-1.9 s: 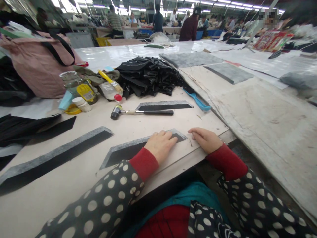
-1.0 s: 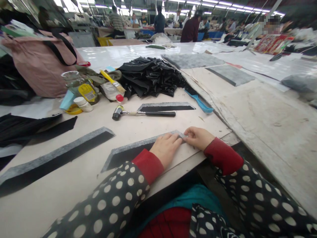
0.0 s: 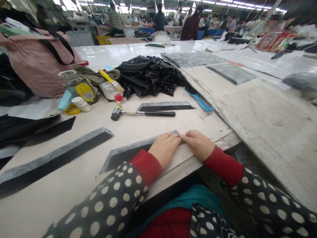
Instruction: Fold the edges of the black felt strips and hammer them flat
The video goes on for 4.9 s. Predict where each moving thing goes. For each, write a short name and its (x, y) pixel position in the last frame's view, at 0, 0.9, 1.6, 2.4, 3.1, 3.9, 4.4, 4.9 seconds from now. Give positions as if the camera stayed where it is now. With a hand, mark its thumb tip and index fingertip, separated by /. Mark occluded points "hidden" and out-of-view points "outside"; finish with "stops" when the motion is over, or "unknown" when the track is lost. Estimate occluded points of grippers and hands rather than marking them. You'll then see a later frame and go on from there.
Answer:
black felt strip with grey edge: (141, 147) (142, 147) (141, 149) (143, 148) (148, 147) (162, 141) stops
left hand: (178, 145)/(181, 141) (179, 145)/(186, 137) (181, 148)/(185, 141) (179, 149)/(180, 144) (111, 169)/(119, 162) (166, 139)/(165, 132) (163, 137)/(166, 133) (164, 137)/(166, 137)
right hand: (186, 140)/(179, 136) (191, 142)/(184, 140) (187, 137)/(178, 133) (184, 138)/(174, 134) (184, 139)/(176, 133) (175, 131)/(174, 132) (177, 133)/(170, 132) (177, 134)/(170, 136)

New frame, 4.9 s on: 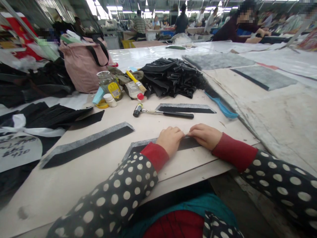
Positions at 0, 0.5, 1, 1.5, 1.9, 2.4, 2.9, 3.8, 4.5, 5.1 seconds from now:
black felt strip with grey edge: (181, 142) (180, 142) (180, 141) (177, 143) (172, 142) (168, 143) (163, 143) (157, 145) (168, 144) (178, 180)
left hand: (182, 138)/(184, 138) (177, 137)/(182, 134) (176, 136)/(180, 134) (174, 138)/(180, 136) (163, 137)/(169, 136) (164, 140)/(170, 140) (153, 139)/(159, 136) (145, 141)/(152, 138) (146, 144)/(151, 136) (161, 141)/(163, 125)
right hand: (195, 136)/(188, 137) (190, 138)/(191, 137) (194, 136)/(182, 133) (183, 139)/(185, 140) (183, 139)/(175, 135) (173, 141)/(173, 142) (171, 141)/(166, 137) (161, 142)/(155, 139) (178, 148)/(177, 140) (177, 146)/(171, 134)

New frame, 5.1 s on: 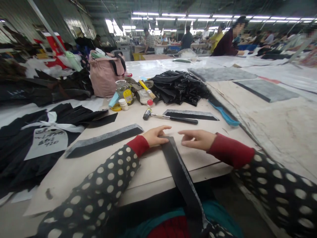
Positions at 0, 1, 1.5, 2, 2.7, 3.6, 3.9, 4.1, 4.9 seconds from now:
black felt strip with grey edge: (182, 178) (182, 173) (182, 173) (182, 174) (183, 174) (186, 179) (197, 165) (192, 142) (204, 140)
left hand: (168, 142)/(170, 128) (160, 133)/(164, 132) (160, 135)/(163, 136) (160, 133)/(167, 128) (167, 138)/(171, 137) (171, 140)/(173, 138) (168, 140)/(169, 135) (169, 141)/(168, 135) (167, 136)/(170, 136)
right hand: (183, 145)/(177, 136) (171, 136)/(166, 134) (171, 136)/(166, 136) (172, 138)/(166, 137) (176, 135)/(172, 135) (178, 152)/(184, 151) (185, 148)/(185, 144) (187, 136)/(184, 134) (176, 138)/(173, 137)

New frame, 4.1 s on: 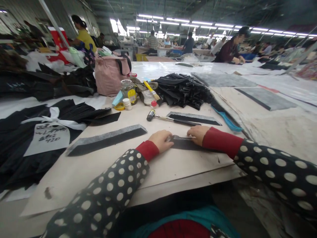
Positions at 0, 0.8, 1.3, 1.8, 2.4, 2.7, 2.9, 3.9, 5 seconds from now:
black felt strip with grey edge: (196, 145) (208, 145) (205, 146) (187, 145) (192, 145) (195, 145) (196, 145) (208, 145) (195, 141)
small mallet with black handle: (172, 120) (172, 120) (172, 120) (173, 119) (206, 140) (206, 145) (218, 148) (245, 150) (247, 154)
left hand: (173, 144)/(172, 138) (171, 138)/(173, 139) (171, 141)/(174, 141) (174, 143)/(174, 141) (174, 144)/(173, 142) (174, 144)/(173, 141) (174, 144)/(173, 141) (211, 153)/(208, 140) (210, 144)/(210, 145)
right hand: (191, 140)/(187, 137) (180, 141)/(177, 140) (180, 144)/(177, 144) (178, 121)/(177, 120) (218, 150)/(209, 142) (220, 159)/(210, 147) (232, 160)/(221, 148) (259, 167)/(250, 155) unknown

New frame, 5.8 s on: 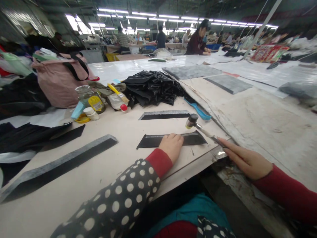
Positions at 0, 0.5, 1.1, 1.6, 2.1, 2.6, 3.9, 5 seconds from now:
black felt strip with grey edge: (169, 139) (172, 139) (171, 139) (171, 141) (171, 140) (160, 149) (154, 154) (141, 153)
small mallet with black handle: (213, 138) (211, 138) (201, 131) (194, 143) (217, 138) (194, 131) (141, 127) (141, 127)
left hand: (182, 143)/(184, 140) (181, 146)/(183, 143) (180, 154)/(182, 146) (180, 153)/(182, 146) (180, 153)/(181, 149) (169, 158)/(166, 156) (153, 149)/(155, 145) (145, 143)/(145, 145)
right hand: (227, 154)/(218, 141) (221, 155)/(212, 140) (210, 151)/(202, 138) (208, 154)/(199, 142) (228, 155)/(220, 141) (206, 141)/(198, 131) (167, 144)/(171, 147) (151, 145)/(145, 145)

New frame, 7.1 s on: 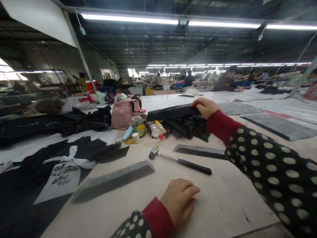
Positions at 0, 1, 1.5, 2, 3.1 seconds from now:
black felt strip with grey edge: (202, 152) (200, 148) (184, 200) (173, 208) (173, 208)
left hand: (192, 200)/(200, 191) (183, 189)/(187, 186) outside (168, 182)/(168, 180) (147, 171)/(148, 173)
right hand: (198, 106)/(192, 107) (204, 150)/(199, 148) (195, 204)/(184, 199) (185, 160)/(187, 159) (160, 179)/(151, 175)

